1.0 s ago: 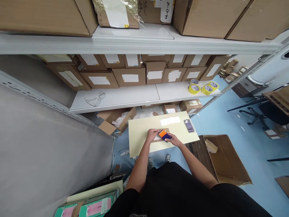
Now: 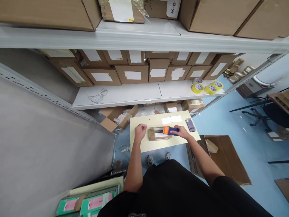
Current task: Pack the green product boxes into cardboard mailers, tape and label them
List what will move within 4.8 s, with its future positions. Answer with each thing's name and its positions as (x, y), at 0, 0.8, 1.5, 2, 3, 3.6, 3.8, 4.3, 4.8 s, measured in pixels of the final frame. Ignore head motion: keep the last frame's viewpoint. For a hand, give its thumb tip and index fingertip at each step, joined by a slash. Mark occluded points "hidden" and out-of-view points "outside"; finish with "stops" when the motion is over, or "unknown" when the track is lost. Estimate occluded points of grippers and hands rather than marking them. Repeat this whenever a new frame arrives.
small cardboard mailer box: (159, 134) (159, 134) (159, 134) (164, 133) (146, 135) (169, 134) (168, 134) (153, 136) (156, 135)
orange and blue tape dispenser: (170, 131) (164, 133) (162, 133) (180, 131) (152, 134) (183, 137) (186, 137) (155, 135) (155, 135)
left hand: (146, 125)/(146, 128) (146, 132)/(145, 136) (149, 132)/(150, 134) (155, 132)/(153, 132) (144, 131)/(139, 129) (166, 131)/(161, 128) (166, 131)/(161, 127) (144, 129)/(142, 129) (149, 130)/(149, 128)
right hand: (171, 131)/(173, 131) (164, 134)/(166, 132) (161, 134)/(165, 133) (178, 133)/(183, 133) (152, 134)/(157, 134) (183, 136)/(189, 139) (187, 137)/(192, 140) (157, 134)/(161, 136) (157, 135)/(161, 135)

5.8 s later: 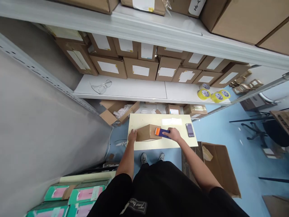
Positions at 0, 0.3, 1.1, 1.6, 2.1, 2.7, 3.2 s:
small cardboard mailer box: (148, 133) (143, 134) (156, 132) (157, 133) (158, 132) (161, 131) (160, 126)
orange and blue tape dispenser: (162, 132) (146, 133) (176, 136) (167, 137) (178, 133) (179, 134) (179, 134)
left hand: (138, 127)/(136, 128) (137, 126)/(134, 126) (150, 126)/(146, 125) (149, 127)/(145, 126) (149, 126)/(145, 125) (151, 128)/(148, 123) (154, 138)/(155, 131)
right hand: (164, 132)/(168, 134) (145, 133)/(151, 132) (177, 136)/(182, 135) (167, 137)/(170, 137) (180, 135)/(178, 133) (161, 135)/(163, 128) (165, 136)/(167, 129)

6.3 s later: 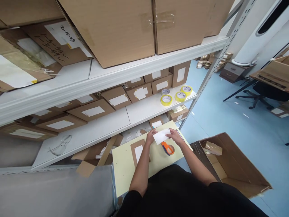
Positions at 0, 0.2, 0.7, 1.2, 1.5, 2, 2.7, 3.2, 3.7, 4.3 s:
white shipping label: (162, 136) (158, 139) (138, 138) (138, 138) (138, 138) (146, 144) (148, 144) (145, 147) (135, 149) (141, 145)
left hand: (156, 131)/(157, 132) (156, 142)/(156, 142) (141, 140)/(141, 140) (140, 140)/(141, 139) (142, 140)/(140, 138) (148, 144)/(150, 141) (150, 144)/(152, 141) (146, 145)/(147, 144) (135, 148)/(137, 147) (139, 144)/(142, 144)
right hand: (165, 135)/(166, 134) (159, 139)/(158, 135) (149, 144)/(149, 145) (148, 143)/(148, 145) (148, 143)/(149, 145) (148, 141)/(149, 145) (151, 142)/(150, 145) (147, 146)/(148, 148) (136, 149)/(138, 150) (144, 145)/(146, 147)

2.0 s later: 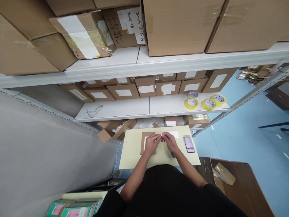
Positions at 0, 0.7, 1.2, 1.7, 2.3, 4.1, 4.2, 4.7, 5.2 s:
white shipping label: (159, 136) (160, 137) (157, 138) (147, 136) (154, 135) (91, 146) (90, 145) (126, 137) (143, 141)
left hand: (161, 136)/(163, 135) (163, 138)/(165, 136) (158, 137)/(159, 137) (149, 136)/(151, 135) (154, 134)/(156, 134) (86, 150)/(92, 150) (86, 151)/(91, 151) (127, 151)/(127, 145) (139, 145)/(137, 147)
right hand: (162, 134)/(161, 138) (164, 136)/(162, 138) (160, 138)/(159, 140) (150, 137)/(151, 138) (157, 136)/(158, 138) (108, 131)/(112, 131) (105, 132)/(109, 132) (126, 143)/(129, 144) (145, 145)/(146, 146)

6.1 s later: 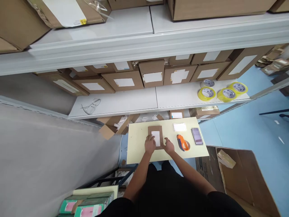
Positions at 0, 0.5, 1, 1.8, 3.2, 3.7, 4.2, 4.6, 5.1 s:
small cardboard mailer box: (156, 137) (151, 137) (144, 138) (219, 160) hidden hidden hidden hidden hidden
white shipping label: (156, 138) (148, 137) (144, 137) (222, 158) hidden hidden hidden hidden hidden
left hand: (155, 141)/(155, 137) (150, 138)/(146, 132) (143, 147)/(142, 137) (212, 161)/(210, 152) (205, 142)/(201, 135) (160, 140)/(158, 132) (167, 150)/(164, 144) (170, 156)/(168, 152) (172, 148)/(171, 144)
right hand: (162, 143)/(164, 139) (155, 147)/(155, 141) (146, 147)/(148, 141) (221, 172)/(220, 165) (224, 148)/(221, 143) (178, 140)/(179, 133) (183, 145)/(182, 144) (181, 149)/(182, 147) (187, 145)/(187, 142)

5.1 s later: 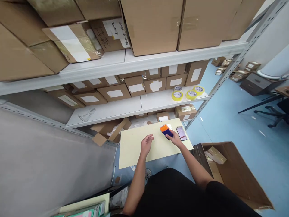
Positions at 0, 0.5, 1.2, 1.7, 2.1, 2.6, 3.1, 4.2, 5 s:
orange and blue tape dispenser: (167, 131) (154, 134) (147, 132) (157, 110) (158, 101) (161, 101) (161, 101) hidden hidden
left hand: (153, 137)/(153, 135) (148, 128)/(149, 129) (136, 125)/(140, 122) (135, 120)/(132, 110) (141, 123)/(138, 115) (139, 131)/(137, 125) (115, 166)/(109, 161) outside outside
right hand: (166, 135)/(168, 134) (154, 140)/(155, 136) (145, 136)/(148, 134) (157, 114)/(159, 113) (161, 104)/(160, 101) (151, 108)/(150, 104) (125, 141)/(123, 138) outside unknown

